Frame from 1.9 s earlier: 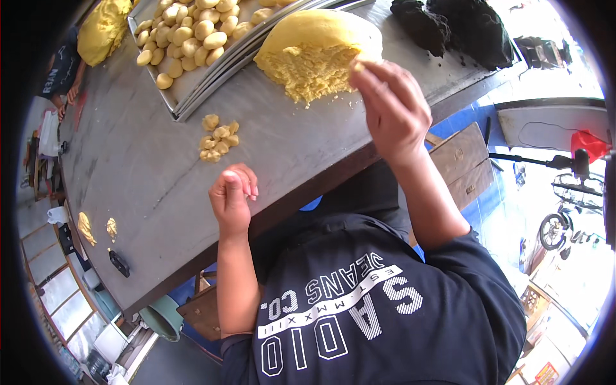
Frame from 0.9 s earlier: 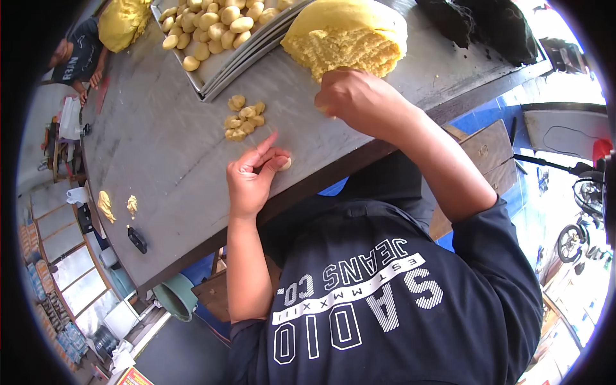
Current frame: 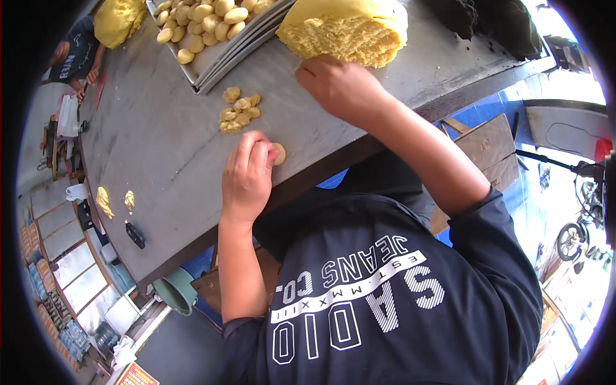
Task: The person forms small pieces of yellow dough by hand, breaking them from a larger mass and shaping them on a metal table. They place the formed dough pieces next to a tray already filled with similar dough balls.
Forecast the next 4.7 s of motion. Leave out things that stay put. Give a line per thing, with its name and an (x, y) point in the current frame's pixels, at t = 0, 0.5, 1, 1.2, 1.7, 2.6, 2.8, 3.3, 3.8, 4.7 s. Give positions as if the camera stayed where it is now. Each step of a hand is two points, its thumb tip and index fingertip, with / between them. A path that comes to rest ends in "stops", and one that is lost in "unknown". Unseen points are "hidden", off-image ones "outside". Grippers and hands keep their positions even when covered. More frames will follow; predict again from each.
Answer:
small yellow dough piece: (231, 94) (231, 94) (228, 97) (226, 98) (220, 138) (267, 156) (268, 155) (270, 152) (271, 149) (264, 153)
crumbly yellow filling lump: (334, 91) (338, 92) (342, 94) (335, 91) (337, 94) (340, 98) (342, 94) (344, 98) (346, 102) (354, 98)
left hand: (271, 153)/(267, 149) (275, 127)/(271, 128) (230, 91)/(220, 97) (224, 95)/(218, 95) (210, 137)/(205, 128) (267, 159)/(265, 138) (274, 115)/(268, 105) (305, 85)/(302, 85) (254, 127)/(251, 125) (244, 149)/(243, 137)
right hand: (314, 91)/(319, 89) (330, 117)/(325, 103) (337, 110)/(335, 106) (344, 105)/(338, 96) (328, 103)/(335, 94) (343, 104)/(346, 94) (334, 107)/(338, 99) (330, 103)/(338, 98) (338, 109)/(342, 99) (375, 107)/(364, 100)

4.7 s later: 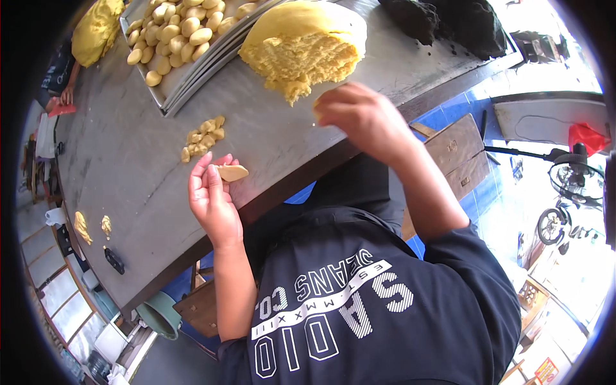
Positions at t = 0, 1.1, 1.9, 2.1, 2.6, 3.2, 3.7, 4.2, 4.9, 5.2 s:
small yellow dough piece: (232, 172) (233, 148) (237, 175) (246, 188) (239, 175) (241, 179) (250, 175) (257, 188) (222, 185) (236, 175)
crumbly yellow filling lump: (318, 113) (239, 144) (241, 171) hidden hidden hidden hidden hidden hidden hidden
left hand: (213, 169)/(211, 157) (211, 166)/(207, 135) (261, 165)/(240, 165) (286, 202)/(255, 182) (246, 173)/(254, 175) (236, 164)/(247, 167) (286, 178)/(258, 166) (294, 186)/(264, 177) (243, 180)/(242, 187) (219, 164)/(238, 183)
right hand: (339, 120)/(328, 114) (253, 157)/(244, 149) (267, 184)/(245, 179) (259, 179)/(235, 155) (304, 107)/(296, 102) (299, 119)/(298, 113) (275, 150)/(268, 143) (259, 177)/(245, 150) (359, 56)/(350, 40) (336, 57)/(333, 40)

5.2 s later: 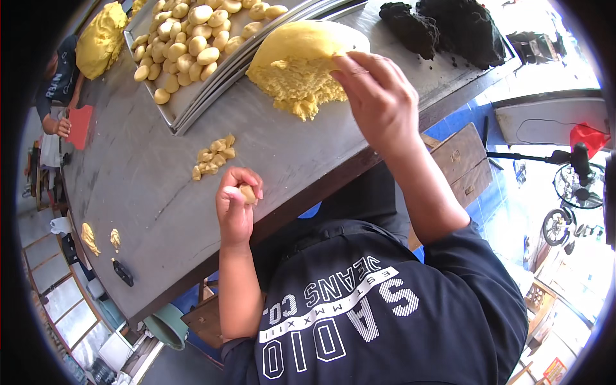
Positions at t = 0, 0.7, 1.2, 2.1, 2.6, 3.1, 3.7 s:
small yellow dough piece: (246, 194) (248, 183) (259, 196) (253, 197) (259, 196) (256, 198) (245, 189)
crumbly yellow filling lump: hidden hidden (296, 132) (291, 119) (323, 142) (255, 168) (275, 174)
left hand: (230, 184)/(248, 201) (256, 189)/(250, 169) (258, 198)/(251, 168) (252, 195)/(246, 194) (255, 165)/(246, 170) (250, 195)/(243, 189) (251, 194)/(234, 185)
right hand: (339, 78)/(335, 62) (309, 134)/(302, 128) (311, 132)/(304, 128) (311, 128)/(298, 124) (341, 152)/(324, 151) (276, 175)/(260, 169) (301, 175)/(282, 172)

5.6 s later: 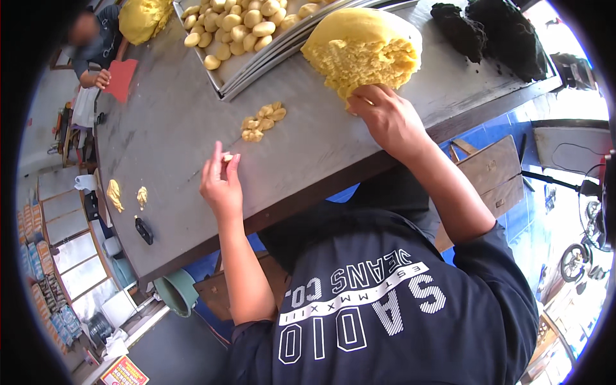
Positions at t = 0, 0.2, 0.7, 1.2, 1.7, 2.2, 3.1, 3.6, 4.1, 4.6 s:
small yellow dough piece: (227, 157) (246, 155) (261, 162) (276, 170) (292, 179) (288, 175) (283, 170) (282, 168) (262, 164) (282, 171)
crumbly yellow filling lump: hidden hidden hidden hidden hidden (342, 131) (286, 166) hidden hidden hidden
left hand: (236, 156)/(231, 151) (250, 162)/(243, 154) (288, 178)/(278, 158) (315, 110)/(302, 119) (301, 111)/(301, 122) (278, 172)/(274, 168) (307, 163)/(286, 158) (310, 177)/(293, 165) (259, 158)/(268, 153) (314, 189)/(288, 168)
right hand: (359, 120)/(355, 109) (352, 123)/(354, 111) (351, 126)/(351, 116) (347, 128)/(350, 120) (343, 118)/(351, 115) (349, 146)/(341, 131) (305, 182)/(292, 174) (322, 137)/(311, 121) (323, 142)/(321, 134) (306, 142)/(309, 136)

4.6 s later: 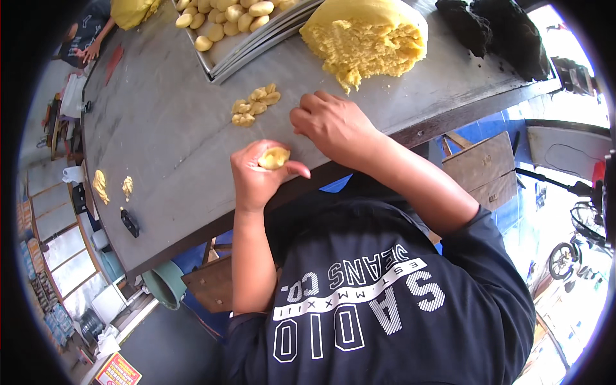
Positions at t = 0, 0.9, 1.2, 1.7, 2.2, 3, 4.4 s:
small yellow dough piece: (274, 158) (289, 170) (278, 168) (284, 161) (290, 153) (281, 163) (268, 161)
crumbly yellow filling lump: hidden hidden hidden hidden hidden (329, 99) (352, 98)
left hand: (308, 177)/(280, 155) (320, 173)/(298, 163) (314, 175)/(290, 169) (275, 156)/(277, 170) (287, 151)/(280, 117) (288, 162)/(274, 133) (287, 172)/(267, 150)
right hand: (301, 127)/(303, 121) (294, 163)/(283, 140) (337, 119)/(329, 106) (321, 90)/(324, 78) (359, 99)/(350, 93) (345, 102)/(338, 96) (359, 114)/(351, 102)

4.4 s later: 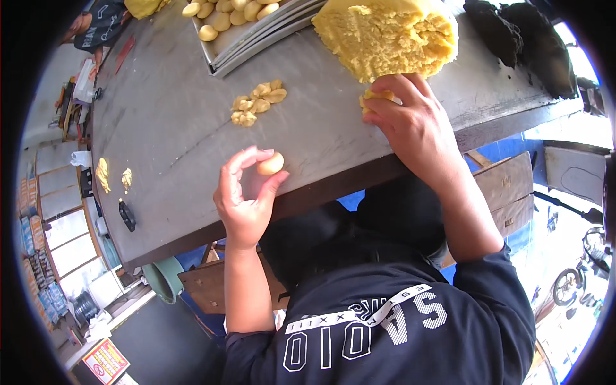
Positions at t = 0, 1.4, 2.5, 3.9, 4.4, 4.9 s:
small yellow dough piece: hidden (197, 142) hidden (291, 132) (296, 160) (308, 178)
crumbly yellow filling lump: (373, 100) (384, 108) (369, 104) (301, 127) (299, 157) hidden
left hand: (292, 178)/(270, 152) (199, 140)/(192, 132) (315, 97)/(294, 106) (277, 135)/(263, 104) (317, 153)/(296, 153) (345, 188)/(314, 165)
right hand: (379, 119)/(371, 105) (388, 118)/(382, 104) (371, 119)/(377, 103) (321, 143)/(311, 126) (320, 188)/(309, 172) (316, 168)/(295, 136)

